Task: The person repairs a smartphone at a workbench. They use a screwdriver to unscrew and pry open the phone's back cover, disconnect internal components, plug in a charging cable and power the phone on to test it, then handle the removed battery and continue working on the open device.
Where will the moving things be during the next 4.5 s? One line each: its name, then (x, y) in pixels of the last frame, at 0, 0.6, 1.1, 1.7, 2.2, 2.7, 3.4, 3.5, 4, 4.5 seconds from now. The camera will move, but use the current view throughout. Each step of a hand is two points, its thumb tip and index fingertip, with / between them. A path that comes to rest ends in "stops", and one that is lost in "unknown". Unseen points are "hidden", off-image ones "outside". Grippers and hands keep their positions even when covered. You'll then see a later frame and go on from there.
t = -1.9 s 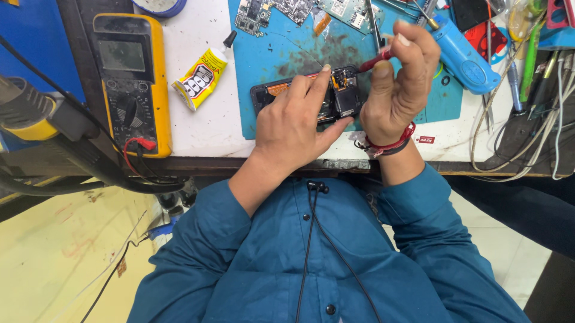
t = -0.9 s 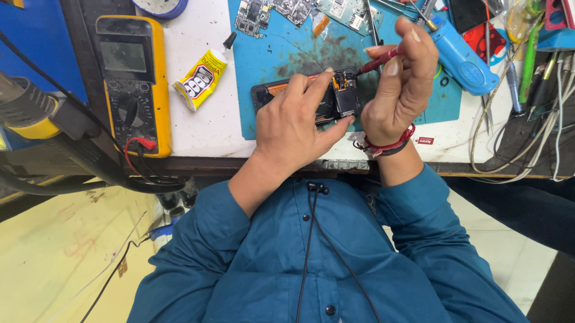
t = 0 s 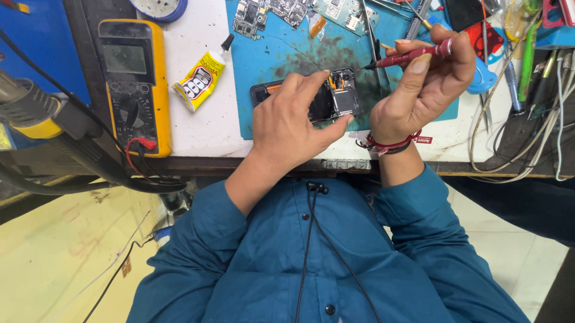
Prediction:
red precision screwdriver: (406, 57) (408, 55) (391, 64) (400, 60) (379, 108) (345, 114) (368, 84) (368, 83) (372, 75) (382, 67)
black phone inner cover with foil flap: (336, 95) (265, 33) (251, 36) stops
yellow glue tube: (201, 79) (186, 73) stops
left hand: (346, 119)/(325, 72) (277, 57)/outside (340, 85)/(337, 76) (308, 88)/(300, 48) (322, 126)/(311, 79) (317, 122)/(324, 89) (306, 118)/(317, 87) (305, 117)/(315, 86) (305, 116)/(315, 86) (306, 118)/(319, 93)
right hand: (423, 59)/(462, 38) (422, 58)/(462, 39) (402, 64)/(438, 45) (402, 59)/(438, 35) (375, 98)/(367, 88) (347, 113)/(339, 96) (354, 87)/(359, 68) (356, 85)/(363, 63) (361, 80)/(372, 57) (372, 79)/(380, 55)

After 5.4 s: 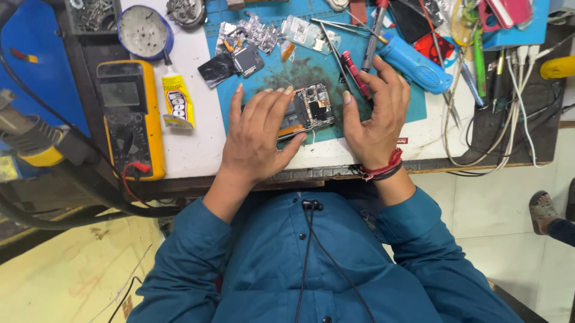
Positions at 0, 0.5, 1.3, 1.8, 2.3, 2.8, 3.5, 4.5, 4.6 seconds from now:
left hand: (303, 135)/(287, 90) (307, 136)/(286, 85) (309, 142)/(302, 103) (312, 143)/(307, 98) (311, 147)/(307, 106) (310, 146)/(306, 104) (308, 140)/(301, 95) (307, 141)/(302, 94) (307, 140)/(298, 90)
right hand: (349, 97)/(363, 74) (334, 123)/(344, 104) (316, 146)/(316, 122) (317, 152)/(316, 123) (316, 158)/(314, 128) (317, 156)/(316, 126) (316, 150)/(315, 125) (317, 148)/(322, 123) (320, 144)/(327, 121)

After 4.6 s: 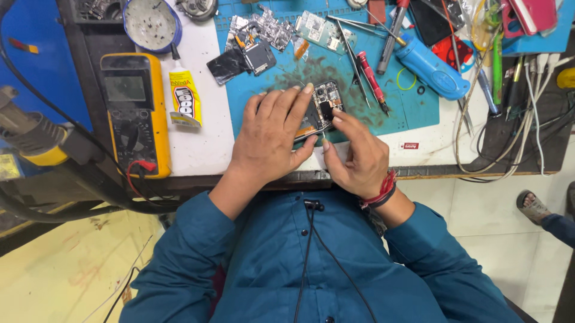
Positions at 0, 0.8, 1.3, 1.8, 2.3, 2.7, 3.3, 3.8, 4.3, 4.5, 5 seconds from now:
smartphone: (305, 110) (306, 112) (308, 113) (305, 111) (295, 108) (315, 109) (320, 122) (320, 103) (319, 115) (324, 117) (336, 115)
white charging cable: (119, 287) (119, 287) (119, 287) (119, 287) hidden hidden hidden hidden hidden hidden outside
left hand: (313, 138)/(307, 88) (314, 137)/(310, 97) (315, 139)/(311, 99) (314, 136)/(309, 92) (300, 134)/(281, 100) (300, 132)/(301, 102) (287, 146)/(295, 120) (162, 243)/(140, 242) (192, 251)/(185, 250) (196, 241)/(193, 234) (205, 213)/(203, 208)
right hand: (326, 144)/(335, 121) (320, 147)/(321, 137) (320, 147)/(322, 137) (319, 146)/(321, 135) (328, 146)/(333, 139) (324, 150)/(325, 120) (331, 144)/(319, 130) (332, 128)/(319, 112) (332, 139)/(319, 122) (336, 141)/(323, 123) (348, 139)/(333, 120)

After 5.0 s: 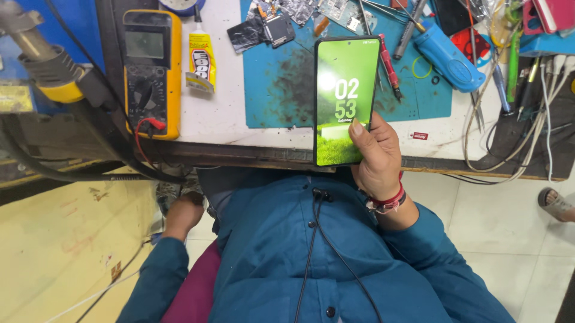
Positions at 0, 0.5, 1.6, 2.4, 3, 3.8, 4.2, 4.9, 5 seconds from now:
smartphone: (347, 101) (359, 74) (370, 81) (330, 83) (330, 86) stops
white charging cable: (94, 295) (93, 298) (125, 280) (140, 247) stops
left hand: (204, 197)/(203, 192) (291, 167)/(302, 161) (311, 150)/(325, 150) (290, 119)/(297, 106) (290, 120)/(296, 108) (285, 118)/(292, 106) stops
right hand: (357, 126)/(343, 107) (361, 110)/(348, 87) (347, 127)/(349, 103) (328, 121)/(323, 96) (323, 124)/(320, 99) (356, 112)/(324, 105) (353, 113)/(322, 100) (347, 114)/(318, 99) (346, 114)/(318, 99)

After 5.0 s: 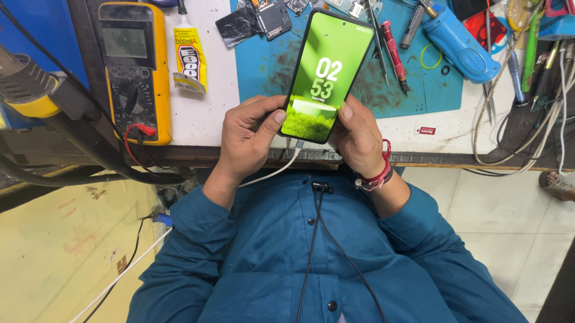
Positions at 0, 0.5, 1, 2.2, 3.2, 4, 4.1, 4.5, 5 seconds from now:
smartphone: (325, 76) (325, 77) (325, 76) (325, 77) (325, 77) (324, 77) (324, 77) (325, 83) (324, 162)
white charging cable: (135, 261) (135, 261) (135, 262) (134, 263) (134, 263) (133, 263) (133, 263) (134, 265) (137, 184)
left hand: (283, 113)/(290, 100) (283, 113)/(291, 100) (284, 112)/(291, 99) (283, 113)/(290, 100) (283, 114)/(290, 101) (282, 113)/(290, 100) (283, 113)/(290, 100) (288, 116)/(288, 98) (303, 171)/(315, 164)
right hand: (347, 107)/(318, 90) (343, 108)/(318, 89) (342, 108)/(318, 88) (340, 109)/(317, 90) (340, 110)/(317, 91) (339, 109)/(317, 93) (338, 109)/(317, 94) (326, 120)/(314, 101) (320, 161)/(324, 137)

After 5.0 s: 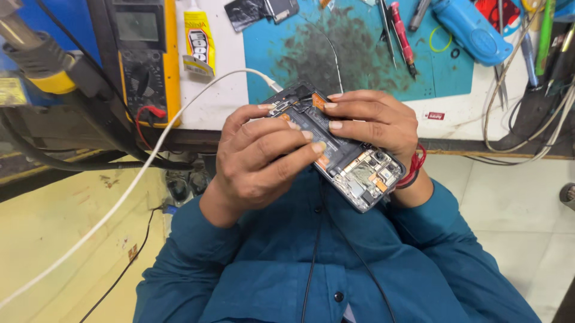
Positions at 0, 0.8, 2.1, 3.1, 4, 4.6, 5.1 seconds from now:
smartphone: (331, 146) (326, 155) (294, 88) stops
white charging cable: (148, 163) (141, 164) (130, 270) stops
left hand: (309, 155)/(321, 147) (313, 188)/(338, 177) (283, 77)/(279, 76) (286, 71)/(286, 68) stops
right hand: (326, 147)/(330, 122) (330, 156)/(325, 134) (316, 133)/(308, 104) (324, 104)/(312, 89) (324, 105)/(315, 91) (322, 105)/(313, 90) (330, 96)/(312, 92)

